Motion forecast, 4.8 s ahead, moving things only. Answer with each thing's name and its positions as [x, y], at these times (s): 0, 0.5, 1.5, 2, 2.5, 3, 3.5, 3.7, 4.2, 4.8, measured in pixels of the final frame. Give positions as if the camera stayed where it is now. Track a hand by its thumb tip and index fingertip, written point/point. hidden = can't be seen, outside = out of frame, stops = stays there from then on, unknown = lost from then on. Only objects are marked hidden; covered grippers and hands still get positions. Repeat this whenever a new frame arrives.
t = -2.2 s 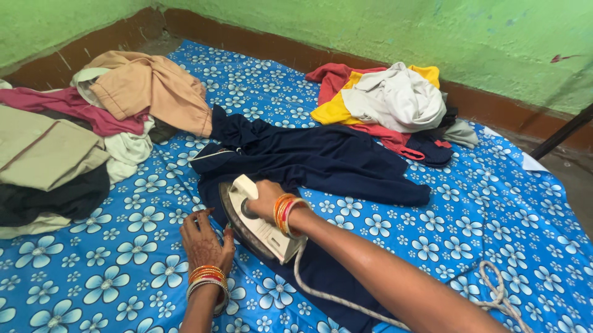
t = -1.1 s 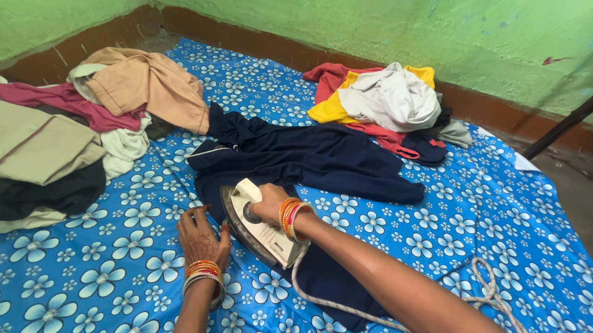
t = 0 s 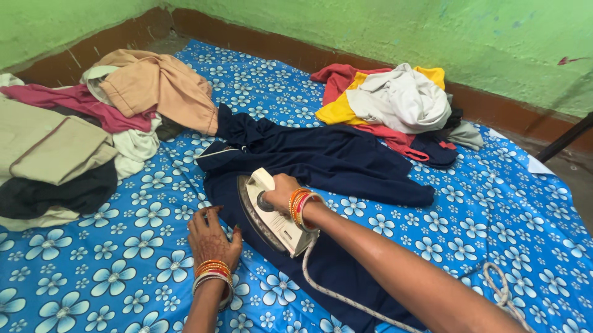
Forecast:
cream electric iron: [273, 216] [279, 229] [282, 220] [294, 232] [299, 218] [303, 230] [303, 216] [305, 221] [305, 214] [296, 229]
left hand: [238, 229]/[217, 207] [239, 230]/[219, 208] [238, 232]/[219, 211] [248, 236]/[243, 208] [251, 238]/[248, 217] [257, 231]/[240, 207] [253, 230]/[237, 209] [253, 230]/[235, 209] [251, 228]/[235, 208] [246, 231]/[228, 210]
right hand: [266, 195]/[270, 193] [274, 208]/[278, 206] [277, 198]/[281, 199] [285, 209]/[289, 211] [293, 195]/[297, 199] [297, 208]/[302, 214] [295, 192]/[299, 197] [297, 200]/[302, 203] [298, 193]/[302, 199] [292, 208]/[293, 211]

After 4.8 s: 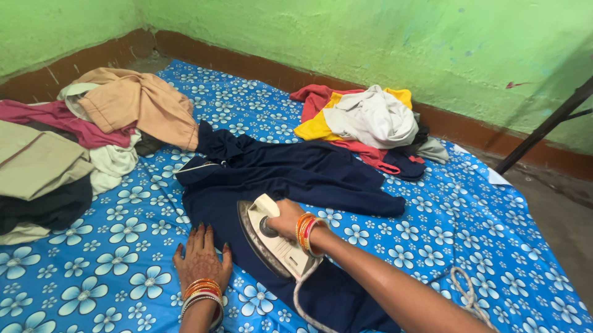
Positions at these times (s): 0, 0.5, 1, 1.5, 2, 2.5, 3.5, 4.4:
cream electric iron: [276, 241] [267, 231] [254, 235] [248, 240] [238, 233] [238, 237] [250, 244] [251, 242]
left hand: [226, 246]/[208, 226] [222, 246]/[204, 226] [221, 245]/[205, 225] [217, 244]/[196, 221] [217, 243]/[194, 220] [218, 243]/[194, 221] [211, 244]/[198, 220] [213, 245]/[202, 223]
right hand: [272, 221]/[273, 224] [260, 210]/[264, 214] [249, 215]/[251, 216] [243, 222]/[244, 220] [230, 214]/[234, 212] [232, 219]/[234, 218] [244, 226]/[245, 222] [246, 224]/[247, 219]

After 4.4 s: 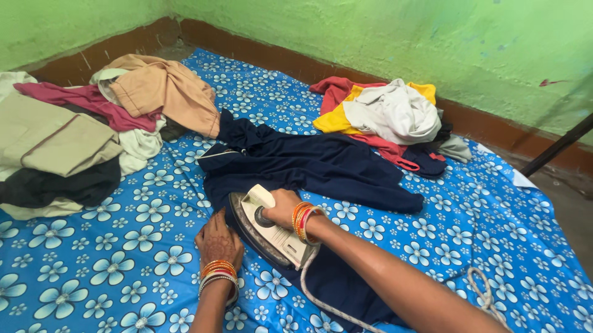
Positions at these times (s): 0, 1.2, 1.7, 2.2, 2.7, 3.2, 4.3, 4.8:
cream electric iron: [270, 231] [281, 243] [282, 232] [275, 225] [287, 238] [295, 227] [312, 230] [321, 235]
left hand: [233, 231]/[223, 209] [237, 230]/[234, 218] [244, 230]/[232, 215] [241, 231]/[229, 213] [244, 229]/[232, 213] [242, 228]/[233, 214] [271, 232]/[255, 211] [270, 234]/[254, 213]
right hand: [266, 213]/[267, 208] [277, 221]/[280, 218] [276, 209]/[280, 208] [270, 204]/[274, 200] [283, 216]/[285, 219] [288, 205]/[293, 209] [307, 209]/[312, 215] [316, 212]/[316, 216]

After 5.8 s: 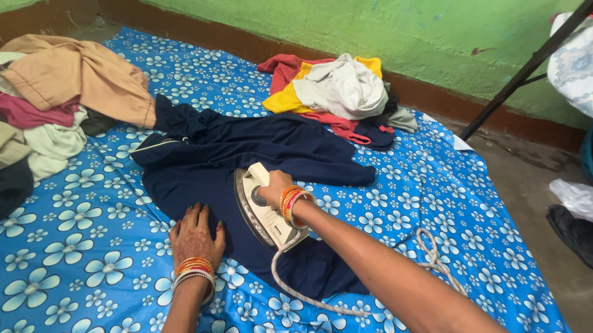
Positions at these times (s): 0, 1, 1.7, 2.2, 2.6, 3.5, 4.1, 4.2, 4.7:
cream electric iron: [268, 209] [252, 213] [234, 208] [254, 237] [332, 209] [418, 216] stops
navy blue garment with white trim: [228, 157] [228, 157] [228, 157] [228, 157] [228, 157] [242, 153] [264, 182] [270, 177] [309, 66]
left hand: [220, 224]/[204, 205] [203, 227]/[190, 201] [192, 227]/[178, 197] [201, 223]/[185, 201] [215, 219]/[212, 189] [224, 168]/[221, 161] [311, 103]/[312, 87] [345, 95]/[338, 61] outside
right hand: [261, 189]/[266, 191] [242, 194]/[247, 194] [223, 188]/[227, 186] [248, 220]/[249, 218] [334, 195]/[332, 191] [355, 167]/[357, 150] [309, 166]/[300, 155] [315, 136]/[310, 134] outside

